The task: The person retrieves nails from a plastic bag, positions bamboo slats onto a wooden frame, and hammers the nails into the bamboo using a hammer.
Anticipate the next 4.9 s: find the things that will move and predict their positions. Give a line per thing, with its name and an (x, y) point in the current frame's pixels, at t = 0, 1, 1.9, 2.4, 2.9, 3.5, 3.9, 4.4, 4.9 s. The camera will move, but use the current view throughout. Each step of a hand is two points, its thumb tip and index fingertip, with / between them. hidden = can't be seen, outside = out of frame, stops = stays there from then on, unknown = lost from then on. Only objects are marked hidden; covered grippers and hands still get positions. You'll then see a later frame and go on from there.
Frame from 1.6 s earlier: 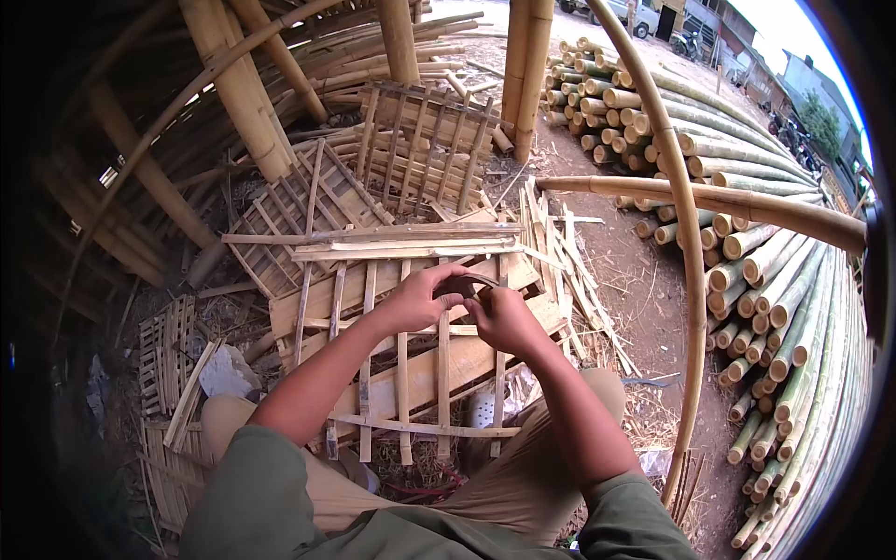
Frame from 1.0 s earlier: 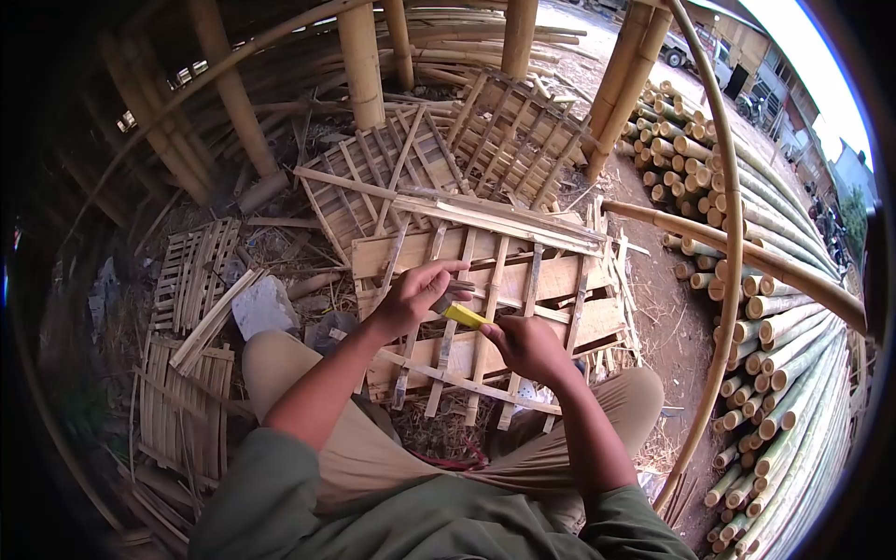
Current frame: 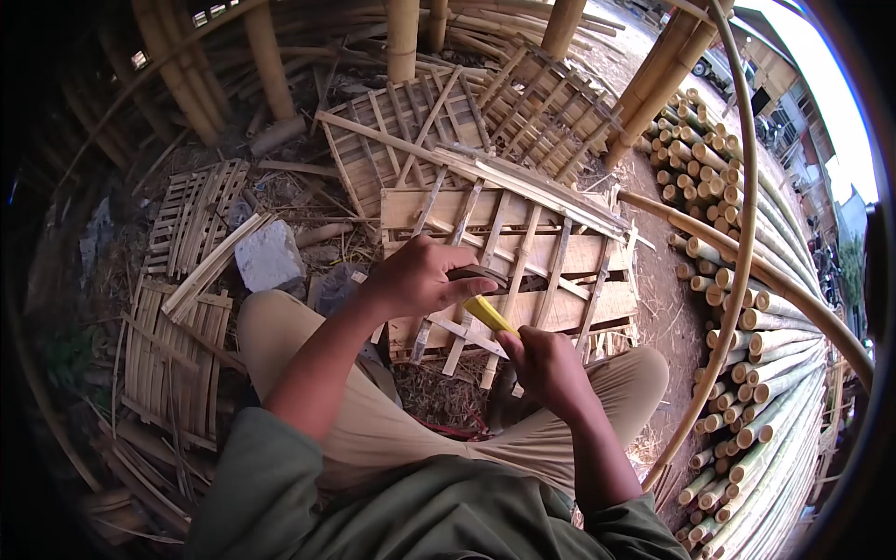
yellow and black claw hammer: (493, 319) (484, 284) (483, 335) (486, 311) (601, 272) (635, 272) (626, 273) (628, 263) (625, 260)
bamboo slat lattice frame: (512, 269) (512, 269) (512, 269) (512, 269) (499, 260) (509, 251) (500, 241) (504, 231) (506, 231)
left hand: (491, 285)/(461, 275) (491, 255)/(471, 246) (507, 269)/(525, 294) (458, 214)/(481, 224) (416, 261)/(389, 237) (396, 245)/(380, 253) (393, 235)/(387, 244) (391, 227)/(392, 232) (409, 229)/(406, 239)
right hand: (501, 338)/(523, 356) (481, 296)/(495, 322) (494, 344)/(511, 358) (490, 318)/(507, 334) (595, 281)/(601, 291) (620, 263)/(615, 276) (615, 255)/(605, 264) (606, 258)/(613, 274) (602, 260)/(606, 271)

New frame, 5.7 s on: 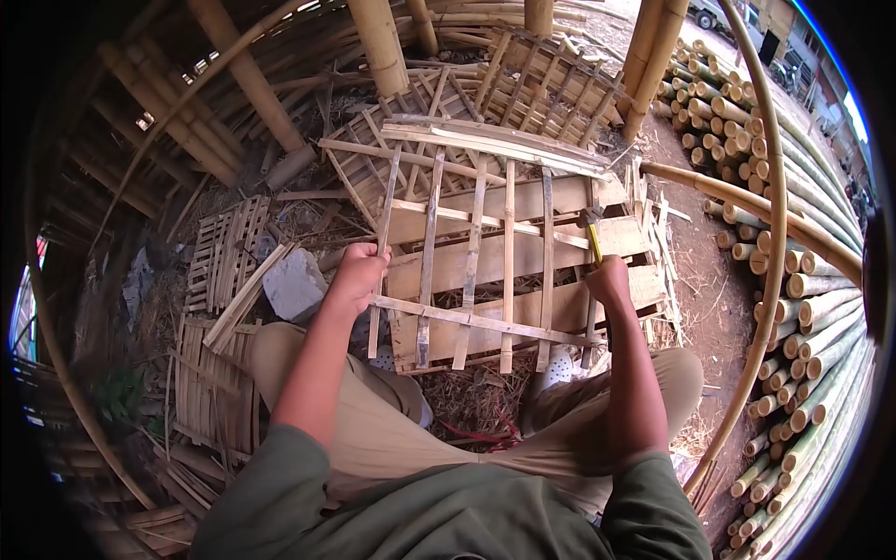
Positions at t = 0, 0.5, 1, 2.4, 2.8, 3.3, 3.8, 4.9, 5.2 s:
yellow and black claw hammer: (598, 252) (600, 219) (603, 216) (598, 256) (609, 236) (594, 229) (599, 259) (617, 250) (629, 238)
bamboo slat lattice frame: (483, 227) (479, 237) (477, 241) (489, 237) (490, 230) (473, 226) (465, 231) (476, 211) (486, 239)
left hand: (392, 256)/(394, 257) (412, 317)/(411, 298) (417, 312)/(420, 306) (405, 247)/(390, 253) (396, 254)/(391, 257) (380, 249)/(377, 250) (374, 241)/(377, 246) (393, 220)/(396, 225) (428, 278)/(419, 290)
right hand: (594, 274)/(594, 272) (602, 240)/(601, 239) (592, 240)/(606, 242) (599, 283)/(611, 281) (615, 266)/(614, 265) (602, 254)/(599, 253) (582, 284)/(603, 294) (595, 257)/(605, 268) (610, 247)/(620, 257)

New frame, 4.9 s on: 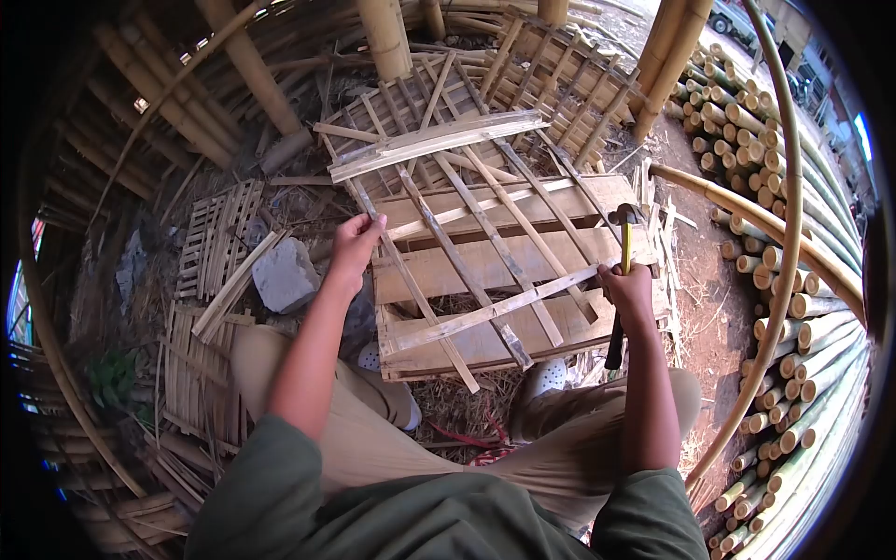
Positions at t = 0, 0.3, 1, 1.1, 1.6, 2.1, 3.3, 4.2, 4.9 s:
yellow and black claw hammer: (624, 263) (637, 250) (596, 273) (594, 272) (605, 245) (605, 230) (606, 225) (574, 296) (563, 287)
bamboo slat lattice frame: (476, 213) (484, 244) (506, 251) (508, 249) (501, 242) (490, 239) (505, 246) (512, 224) (512, 224)
left hand: (385, 217)/(388, 222) (420, 282)/(410, 295) (387, 248)/(360, 236) (393, 244)/(366, 241) (385, 260)/(362, 263) (365, 259)/(355, 253) (399, 285)/(375, 274) (353, 249)/(351, 251) (389, 320)/(384, 322)
right hand: (600, 269)/(610, 281) (617, 258)/(627, 269) (580, 296)/(603, 305) (577, 297)/(599, 306) (587, 266)/(604, 270) (586, 254)/(599, 247) (598, 251)/(609, 253) (501, 295)/(517, 262) (459, 317)/(475, 285)

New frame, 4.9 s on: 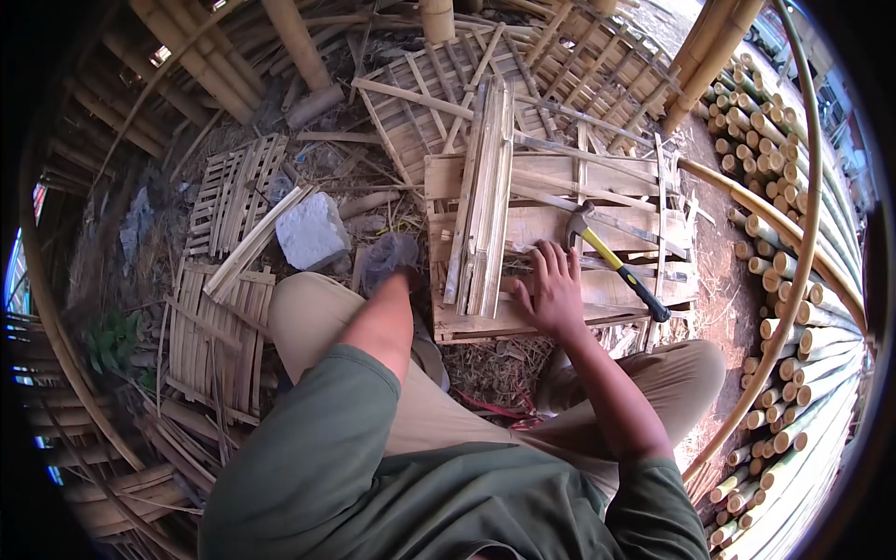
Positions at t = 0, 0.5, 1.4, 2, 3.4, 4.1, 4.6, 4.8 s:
clear plastic bag: (391, 258) (396, 258) (438, 132) (770, 345) (602, 305) (587, 332) (574, 329) (567, 328)
left hand: (423, 283)/(416, 285) (433, 284)/(422, 285) (409, 82)/(419, 85) (594, 303)/(608, 178) (545, 284)/(545, 250) (524, 304)/(542, 278) (529, 293)/(533, 274) (527, 291)/(536, 273)
right hand: (520, 280)/(538, 249) (520, 281)/(538, 248) (520, 279)/(545, 242) (552, 273)/(523, 269) (572, 283)/(563, 268) (585, 289)/(569, 286) (559, 299)/(557, 289) (553, 303)/(552, 290)

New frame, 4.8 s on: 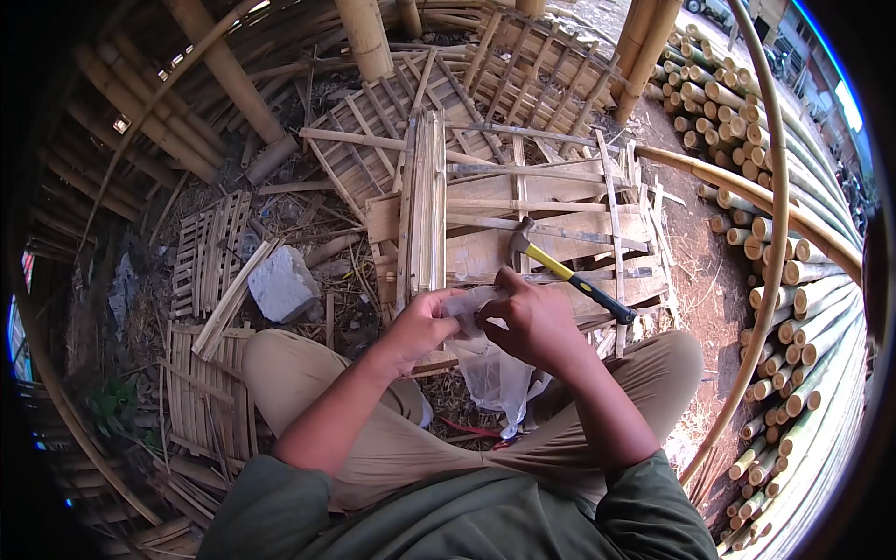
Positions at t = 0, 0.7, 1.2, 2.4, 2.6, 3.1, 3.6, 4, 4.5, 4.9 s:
yellow and black claw hammer: (566, 273) (566, 273) (566, 273) (566, 273) (566, 273) (559, 267) (619, 250) (611, 264) (615, 226) (594, 195)
clear plastic bag: (490, 358) (484, 322) (332, 220) (346, 299) stops
small metal nails: hidden (521, 260) (529, 264) (481, 316) (476, 316) (406, 277) (416, 258) (415, 250) (401, 248) (413, 264)
left hand: (466, 322)/(476, 301) (453, 308)/(468, 290) (311, 241)/(315, 232) (479, 342)/(490, 313) (472, 327)/(475, 307) (403, 275)/(400, 272) (417, 259)/(418, 260) (419, 249)/(420, 248) (404, 249)/(406, 247) (414, 260)/(416, 258)
right hand: (490, 331)/(488, 318) (516, 270)/(516, 280) (536, 259)/(532, 270) (482, 317)/(483, 325) (482, 321)/(484, 328) (566, 280)/(576, 272) (610, 259)/(621, 279) (608, 273)/(619, 296) (614, 246)/(617, 252) (597, 215)/(606, 221)

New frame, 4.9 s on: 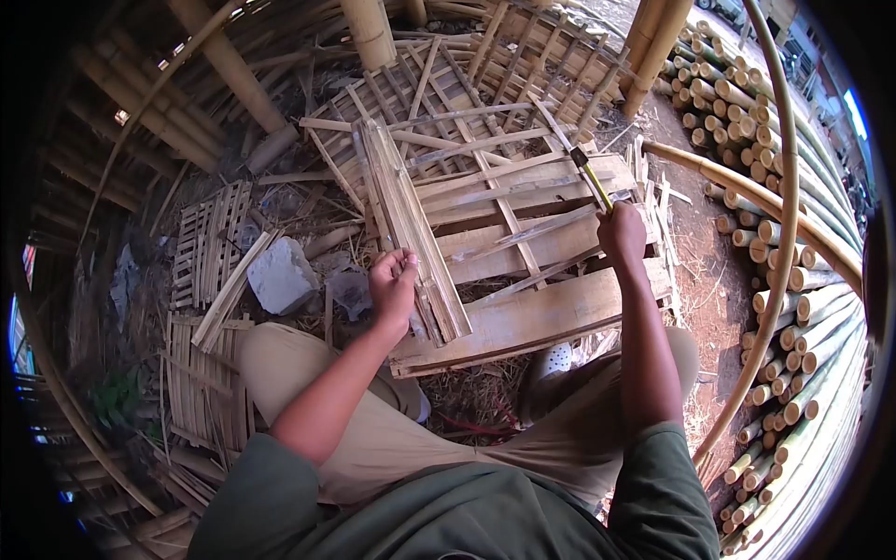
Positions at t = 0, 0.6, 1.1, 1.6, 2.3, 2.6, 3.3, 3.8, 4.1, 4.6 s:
yellow and black claw hammer: (599, 193) (538, 270) (569, 251) (566, 251) (593, 233) (592, 211) (576, 252) (586, 225) (566, 219) (599, 238)
bamboo slat lattice frame: (497, 207) (496, 204) (491, 206) (485, 201) (476, 208) (468, 207) (470, 209) (457, 205) (452, 193) (460, 198)
small metal nails: (410, 260) (426, 275) (421, 285) (382, 236) (380, 233) (377, 259) (387, 274) (394, 285) (400, 294) (479, 293)
left hand: (412, 256)/(413, 255) (429, 269)/(427, 270) (424, 282)/(423, 278) (389, 233)/(393, 229) (384, 226)/(392, 224) (381, 254)/(389, 254) (387, 256)/(392, 254) (370, 255)/(375, 255) (412, 299)/(408, 294) (484, 299)/(484, 295)
right hand: (601, 214)/(610, 220) (525, 284)/(549, 279) (556, 267)/(580, 266) (555, 266)/(582, 276) (566, 247)/(585, 262) (564, 224)/(584, 238) (555, 275)/(576, 285) (564, 246)/(571, 248) (557, 240)/(571, 242) (565, 261)/(585, 271)

